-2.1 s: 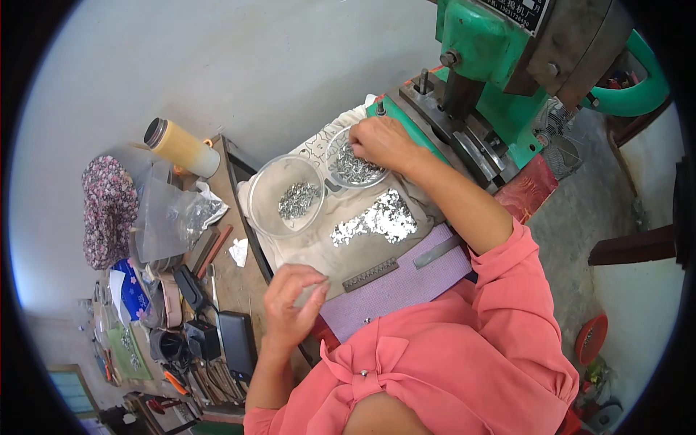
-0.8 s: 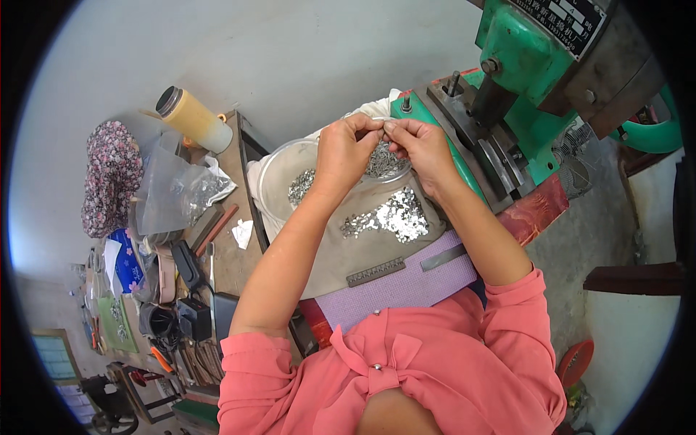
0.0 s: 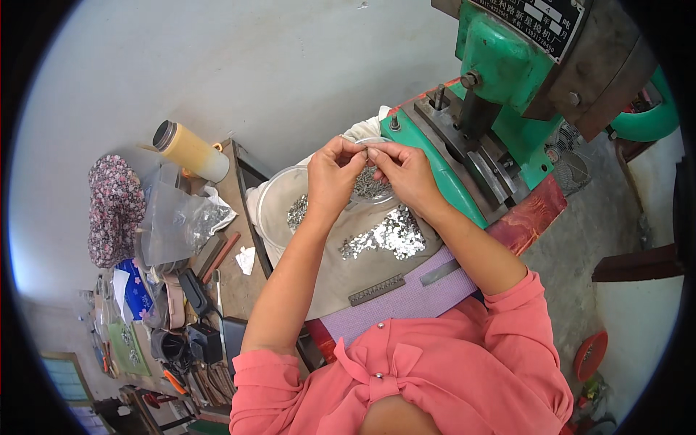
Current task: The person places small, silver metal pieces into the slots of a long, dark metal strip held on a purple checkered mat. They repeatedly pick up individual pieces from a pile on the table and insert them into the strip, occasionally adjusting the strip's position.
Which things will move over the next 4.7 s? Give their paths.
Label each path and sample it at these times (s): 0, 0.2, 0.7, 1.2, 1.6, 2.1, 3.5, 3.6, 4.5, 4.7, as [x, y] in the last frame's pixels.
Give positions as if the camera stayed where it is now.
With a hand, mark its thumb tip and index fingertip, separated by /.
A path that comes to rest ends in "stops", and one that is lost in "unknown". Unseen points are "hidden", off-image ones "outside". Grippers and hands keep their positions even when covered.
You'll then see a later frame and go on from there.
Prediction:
left hand: [362, 151]/[361, 152] [367, 152]/[366, 153] [376, 161]/[374, 160] [369, 176]/[366, 161] [347, 290]/[345, 267] [366, 309]/[361, 293] [361, 311]/[343, 302] [361, 311]/[343, 301] [372, 300]/[353, 286] [369, 302]/[352, 290]
right hand: [369, 150]/[361, 149] [370, 147]/[363, 149] [378, 150]/[374, 151] [380, 153]/[380, 155] [380, 247]/[381, 244] [382, 271]/[383, 268] [363, 293]/[363, 288] [363, 295]/[362, 289] [374, 288]/[373, 279] [371, 290]/[369, 282]

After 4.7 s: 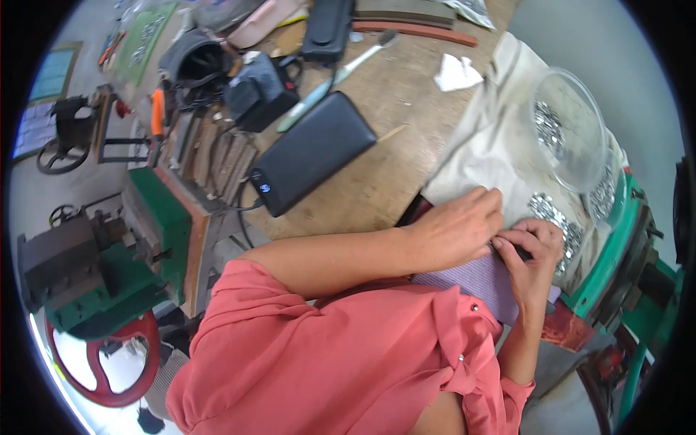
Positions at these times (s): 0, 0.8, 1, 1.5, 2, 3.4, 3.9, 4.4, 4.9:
left hand: [483, 250]/[489, 225] [473, 250]/[476, 232] [472, 250]/[478, 229] [468, 247]/[477, 226] [467, 247]/[473, 227] [461, 242]/[470, 223] [463, 240]/[471, 226] [464, 249]/[469, 240] [458, 241]/[464, 228]

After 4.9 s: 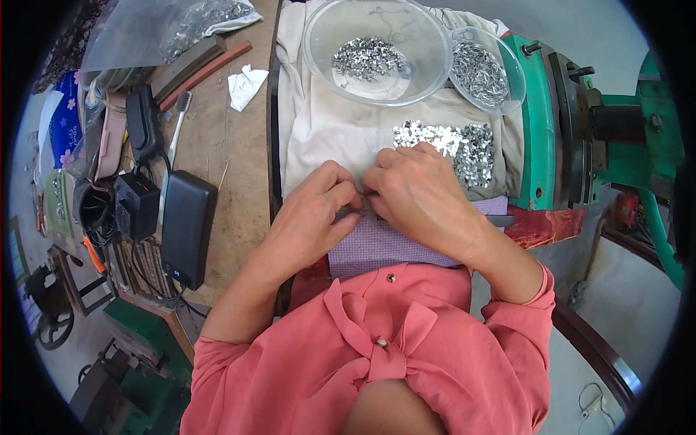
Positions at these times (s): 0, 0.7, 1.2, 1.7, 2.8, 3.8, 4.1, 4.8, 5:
left hand: [354, 220]/[349, 207] [361, 219]/[362, 204] [358, 218]/[356, 208] [356, 216]/[357, 201] [357, 206]/[354, 196] [356, 191]/[354, 185] [355, 187]/[358, 178] [371, 200]/[372, 146] [356, 199]/[368, 163]
right hand: [379, 195]/[381, 191] [446, 182]/[445, 181] [423, 204]/[426, 198] [429, 207]/[430, 200] [423, 206]/[429, 198] [423, 205]/[428, 196] [425, 200]/[426, 190] [394, 195]/[393, 184] [412, 188]/[411, 181]

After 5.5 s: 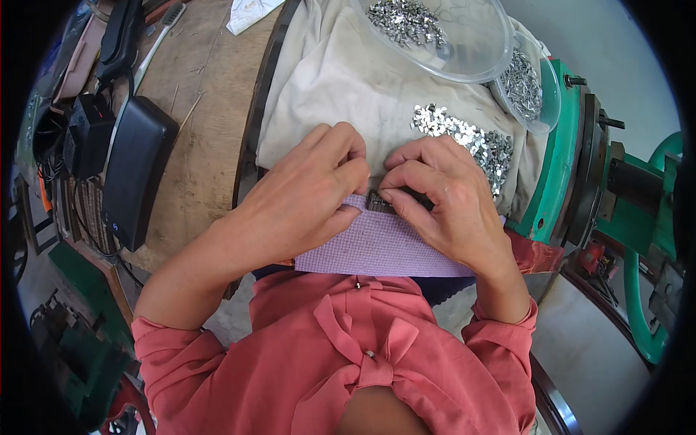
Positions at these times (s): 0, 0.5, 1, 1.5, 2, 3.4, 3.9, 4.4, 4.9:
dark slotted metal strip: [407, 204] [415, 208] [410, 215] [406, 234] stops
left hand: [346, 207]/[348, 188] [352, 213]/[356, 189] [345, 217]/[355, 198] [340, 238]/[352, 218] [347, 195]/[351, 183] [340, 201]/[342, 187] [339, 247]/[343, 214] [336, 244]/[340, 215] [338, 240]/[340, 216]
right hand: [392, 198]/[394, 187] [439, 222]/[451, 197] [438, 235]/[451, 213] [443, 233]/[452, 216] [415, 201]/[423, 194] [448, 178]/[459, 177] [455, 184]/[459, 179] [442, 200]/[453, 192] [429, 230]/[434, 221]

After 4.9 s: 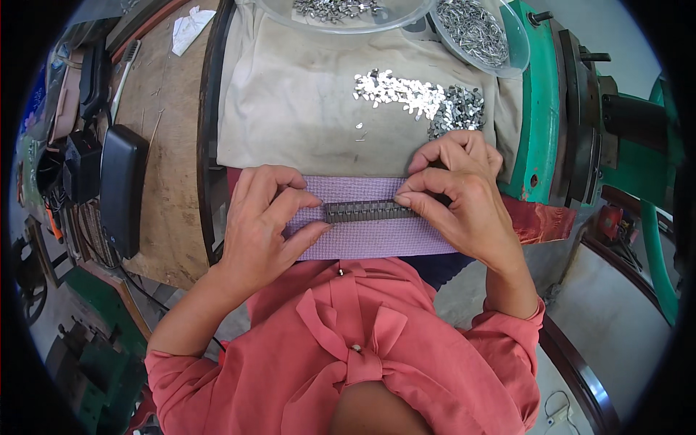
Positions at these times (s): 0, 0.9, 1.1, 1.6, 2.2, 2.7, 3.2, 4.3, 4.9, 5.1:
dark slotted metal strip: [372, 210] [371, 210] [373, 210] [373, 211] [375, 211] [375, 210] [374, 211] [344, 213] stops
left hand: [314, 227]/[307, 201] [314, 227]/[310, 201] [315, 227]/[311, 201] [320, 228]/[316, 202] [322, 229]/[317, 204] [319, 229]/[314, 204] [321, 229]/[316, 206] [286, 234]/[286, 215] [292, 231]/[293, 213] [291, 232]/[292, 212]
right hand: [405, 204]/[409, 194] [413, 208]/[417, 195] [412, 207]/[416, 192] [414, 189]/[417, 176] [406, 174]/[412, 163] [418, 205]/[422, 194] [414, 209]/[418, 196] [407, 208]/[408, 196] stops

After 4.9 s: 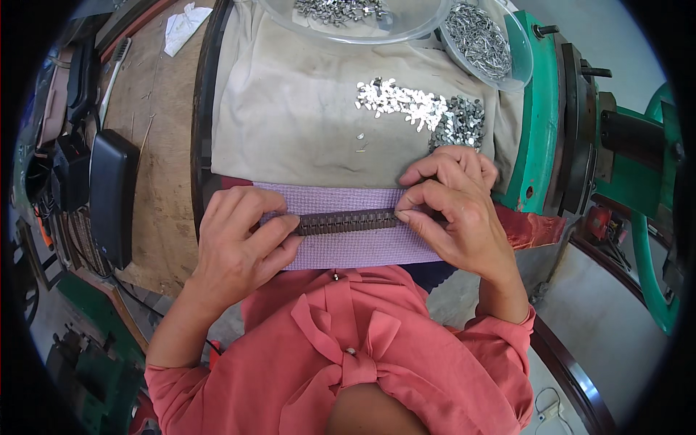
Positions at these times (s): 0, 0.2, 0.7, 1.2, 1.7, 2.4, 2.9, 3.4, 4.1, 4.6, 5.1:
dark slotted metal strip: [346, 222] [346, 222] [346, 220] [365, 190] [368, 183] stops
left hand: [288, 239]/[290, 222] [287, 240]/[289, 221] [288, 238]/[290, 221] [296, 206]/[301, 186] [302, 200]/[305, 176] [308, 201]/[310, 177] [309, 202]/[309, 179] [311, 203]/[308, 180] [313, 198]/[307, 173] [312, 198]/[308, 183] [310, 196]/[305, 181]
right hand: [406, 219]/[411, 209] [404, 217]/[409, 207] [405, 236]/[407, 206] [415, 208]/[422, 186] [418, 205]/[423, 192] [415, 199]/[417, 189] [413, 199]/[419, 191] [415, 211]/[416, 193] [420, 206]/[415, 197] [438, 215]/[444, 206] [476, 216]/[487, 204]

